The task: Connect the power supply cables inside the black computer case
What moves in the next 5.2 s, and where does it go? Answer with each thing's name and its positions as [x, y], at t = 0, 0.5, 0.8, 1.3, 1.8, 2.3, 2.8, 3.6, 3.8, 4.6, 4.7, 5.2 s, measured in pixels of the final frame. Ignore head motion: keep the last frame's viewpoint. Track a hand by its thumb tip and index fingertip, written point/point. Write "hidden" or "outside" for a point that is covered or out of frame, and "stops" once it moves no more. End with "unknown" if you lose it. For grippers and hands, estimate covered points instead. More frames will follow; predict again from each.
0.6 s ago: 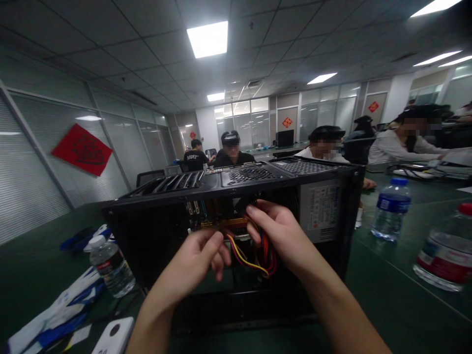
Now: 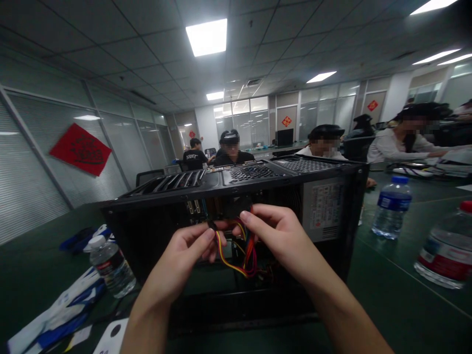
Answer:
multicolored power cable bundle with black connector: [239, 239] [229, 236] [228, 235] [227, 233] [234, 235] [242, 234] [241, 240] [247, 256] stops
left hand: [216, 233]/[227, 229] [219, 224]/[229, 223] [217, 221]/[227, 223] [219, 222]/[229, 224] [225, 224]/[230, 234] [237, 230]/[238, 215] [233, 230]/[235, 248] [238, 246]/[239, 254] [237, 246]/[238, 255] [238, 246]/[235, 247] [236, 245]/[234, 247] [237, 241]/[234, 244]
right hand: [239, 214]/[237, 233] [227, 224]/[229, 240] [228, 221]/[227, 236] [226, 222]/[225, 235] [229, 219]/[227, 230] [233, 218]/[230, 231] [237, 216]/[234, 225] [249, 238]/[259, 248] [248, 238]/[258, 248] [247, 237]/[255, 252] [247, 236]/[255, 252] [246, 235]/[248, 244]

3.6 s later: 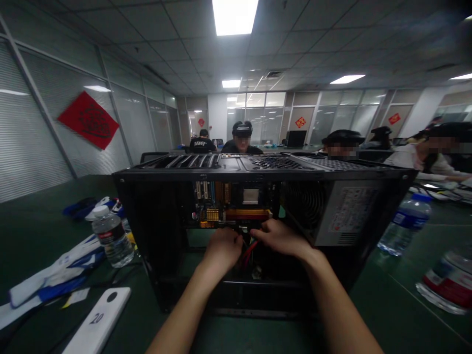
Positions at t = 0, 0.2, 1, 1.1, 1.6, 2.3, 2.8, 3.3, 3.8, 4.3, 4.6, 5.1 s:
left hand: [240, 236]/[239, 244] [238, 236]/[238, 245] [240, 236]/[236, 237] [239, 235]/[235, 237] [240, 231]/[235, 234] [242, 232]/[237, 235] [241, 232]/[236, 236] [240, 231]/[236, 236] [241, 232]/[236, 235] [242, 229]/[236, 234] stops
right hand: [252, 231]/[261, 241] [251, 230]/[260, 242] [250, 229]/[256, 245] [250, 229]/[255, 245] [249, 228]/[251, 236] [248, 227]/[247, 233] [248, 228]/[247, 233] [248, 227]/[247, 233] [248, 227]/[248, 232] [247, 226]/[243, 231] [251, 225]/[247, 235] [261, 236]/[257, 234]

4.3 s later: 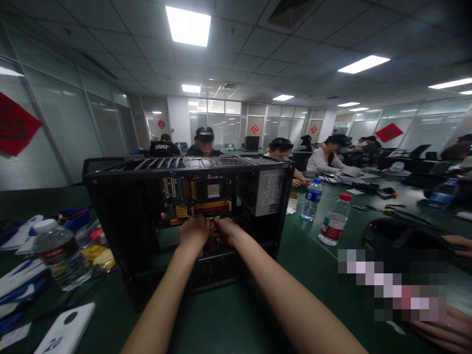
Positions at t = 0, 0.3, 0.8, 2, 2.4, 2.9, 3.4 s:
multicolored power cable bundle with black connector: [213, 234] [211, 231] [214, 229] [215, 224] [214, 227] [218, 230] [229, 236]
left hand: [209, 220]/[205, 227] [208, 219]/[204, 225] [209, 218]/[205, 225] [215, 228]/[212, 223] [216, 233]/[213, 232] [218, 233]/[215, 240] [224, 230]/[218, 240]
right hand: [214, 218]/[211, 223] [216, 217]/[214, 226] [225, 224]/[222, 224] [222, 220]/[221, 223] [221, 220]/[221, 223] [227, 232]/[228, 235] [370, 278]/[374, 260]

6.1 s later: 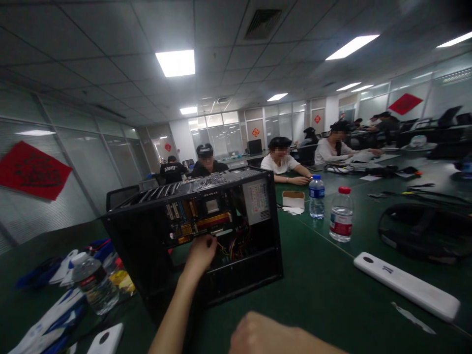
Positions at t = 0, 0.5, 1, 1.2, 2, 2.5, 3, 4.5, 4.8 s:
multicolored power cable bundle with black connector: [225, 248] [214, 249] [215, 249] [214, 240] [216, 231] [216, 236] [215, 234] [220, 248] [221, 249]
left hand: [214, 239]/[216, 245] [205, 232]/[208, 236] [208, 229]/[211, 232] [208, 226]/[210, 225] [202, 226]/[201, 221] [209, 222]/[205, 218] [209, 221]/[205, 219] [211, 237]/[213, 253] [214, 240]/[216, 250]

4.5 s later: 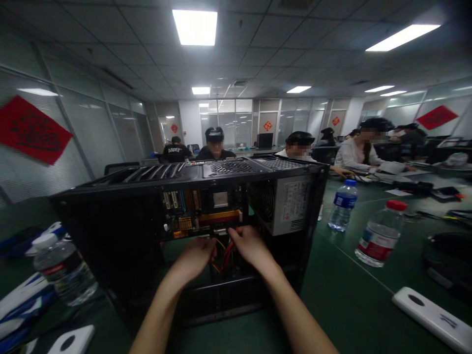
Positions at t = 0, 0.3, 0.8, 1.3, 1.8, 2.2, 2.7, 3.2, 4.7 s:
left hand: [214, 237]/[215, 257] [216, 239]/[217, 251] [216, 238]/[214, 246] [217, 236]/[216, 244] [217, 236]/[215, 242] stops
right hand: [229, 229]/[231, 244] [226, 232]/[228, 247] [225, 231]/[228, 246] [227, 232]/[224, 245] [225, 237]/[223, 247] [226, 236]/[223, 244] [226, 234]/[223, 245] [224, 232]/[221, 251] [220, 233]/[220, 242]

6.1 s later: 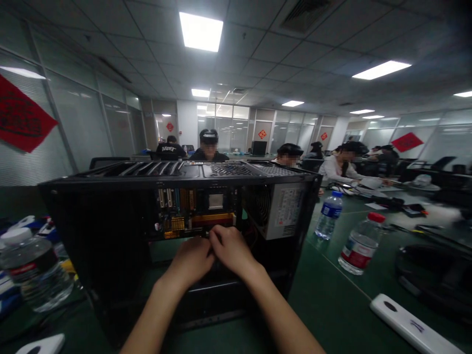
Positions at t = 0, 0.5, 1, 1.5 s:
multicolored power cable bundle with black connector: [212, 243] [218, 254] [218, 255] [211, 263]
left hand: [210, 251]/[212, 254] [217, 250]/[218, 253] [216, 250]/[217, 256] [205, 231]/[207, 229]
right hand: [213, 233]/[212, 242] [213, 222]/[211, 205] [208, 211]/[205, 203] [219, 208]/[208, 207]

